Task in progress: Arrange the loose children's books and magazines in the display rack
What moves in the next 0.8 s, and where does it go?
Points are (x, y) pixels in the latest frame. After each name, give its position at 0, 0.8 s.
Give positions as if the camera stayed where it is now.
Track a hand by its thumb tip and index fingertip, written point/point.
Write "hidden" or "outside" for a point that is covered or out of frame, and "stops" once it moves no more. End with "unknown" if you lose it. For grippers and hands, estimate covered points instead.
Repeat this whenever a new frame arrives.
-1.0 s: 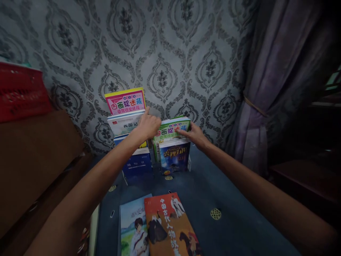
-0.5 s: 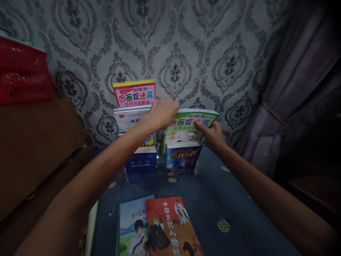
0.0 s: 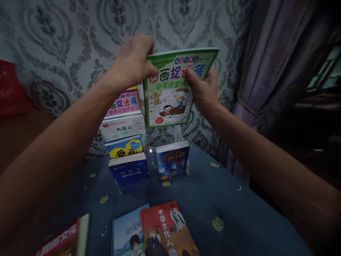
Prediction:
right hand: (185, 71)/(189, 66) (181, 73)/(182, 70)

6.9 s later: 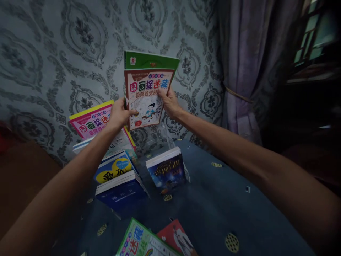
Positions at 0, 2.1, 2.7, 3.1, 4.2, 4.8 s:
brown-bordered hide-and-seek picture book: (148, 99) (148, 110) (147, 122) (148, 106) (186, 78) (162, 76)
green Journey to the West book: (151, 63) (128, 95) (152, 95) (155, 79) (161, 50) (138, 45)
right hand: (160, 88)/(155, 84) (158, 100)/(156, 101) (156, 110)/(154, 109) (158, 96)/(157, 96) (205, 68)/(204, 65) (180, 70)/(180, 69)

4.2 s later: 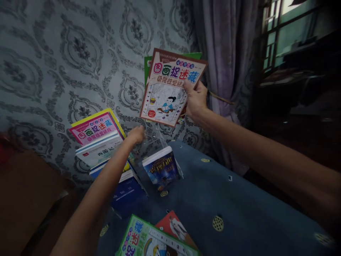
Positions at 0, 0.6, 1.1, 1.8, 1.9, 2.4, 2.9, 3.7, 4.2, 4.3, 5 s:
brown-bordered hide-and-seek picture book: (170, 88) (151, 87) (140, 96) (143, 104) (146, 106) (146, 111) (135, 92) (78, 84) (117, 200) (135, 211) (46, 87)
green Journey to the West book: (149, 68) (130, 64) (125, 71) (135, 82) (137, 84) (132, 95) (147, 121) (137, 111) stops
left hand: (146, 137)/(143, 131) (144, 129)/(140, 122) unknown
right hand: (184, 81)/(184, 79) (165, 83)/(165, 82) (151, 92)/(152, 92) (151, 100)/(152, 100) (153, 101)/(154, 102) (152, 99)/(151, 101) (151, 100)/(151, 103) (142, 99)/(144, 98) (147, 102)/(148, 100) (147, 102)/(148, 101) (145, 98)/(147, 99)

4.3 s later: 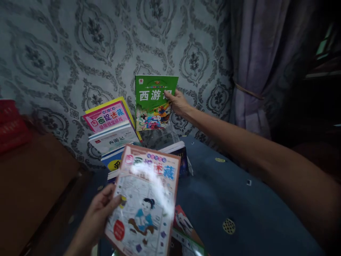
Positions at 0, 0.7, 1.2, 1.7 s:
brown-bordered hide-and-seek picture book: (144, 201) (60, 67) (138, 75) (152, 89)
green Journey to the West book: (155, 102) (153, 102) (157, 120) (153, 126)
left hand: (125, 197)/(124, 191) (83, 110)/(66, 99) (134, 92)/(130, 84) (140, 98)/(140, 92)

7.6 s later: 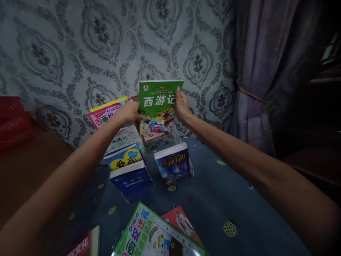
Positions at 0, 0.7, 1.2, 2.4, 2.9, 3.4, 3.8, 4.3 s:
green hide-and-seek picture book: (156, 237) (156, 237) (156, 237) (156, 237) (156, 237) (156, 237) outside outside
green Journey to the West book: (159, 109) (152, 116) stops
right hand: (179, 87)/(167, 90) (156, 99)/(159, 98) (158, 112)/(160, 111) (178, 150)/(174, 151) (173, 145)/(173, 149) (161, 142)/(169, 145) (152, 226)/(149, 215) (152, 242)/(152, 208)

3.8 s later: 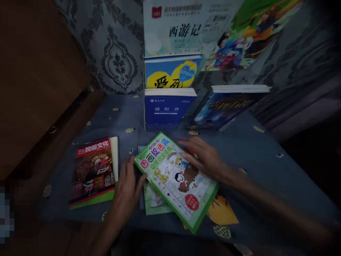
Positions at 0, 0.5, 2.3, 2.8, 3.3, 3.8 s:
cream and green Three Kingdoms book: (114, 167) (114, 167) (80, 186) (43, 193) (153, 168) (251, 91)
red folk culture magazine: (92, 169) (92, 169) (102, 175) (108, 198) (123, 207) (157, 229)
left hand: (143, 174)/(137, 156) (151, 171)/(136, 154) (73, 177)/(71, 166) outside (130, 173)/(122, 146) (311, 54)/(261, 63)
right hand: (183, 152)/(179, 145) (176, 162)/(179, 140) (115, 167)/(120, 162) (99, 175)/(102, 162) (193, 153)/(165, 140) outside/(294, 86)

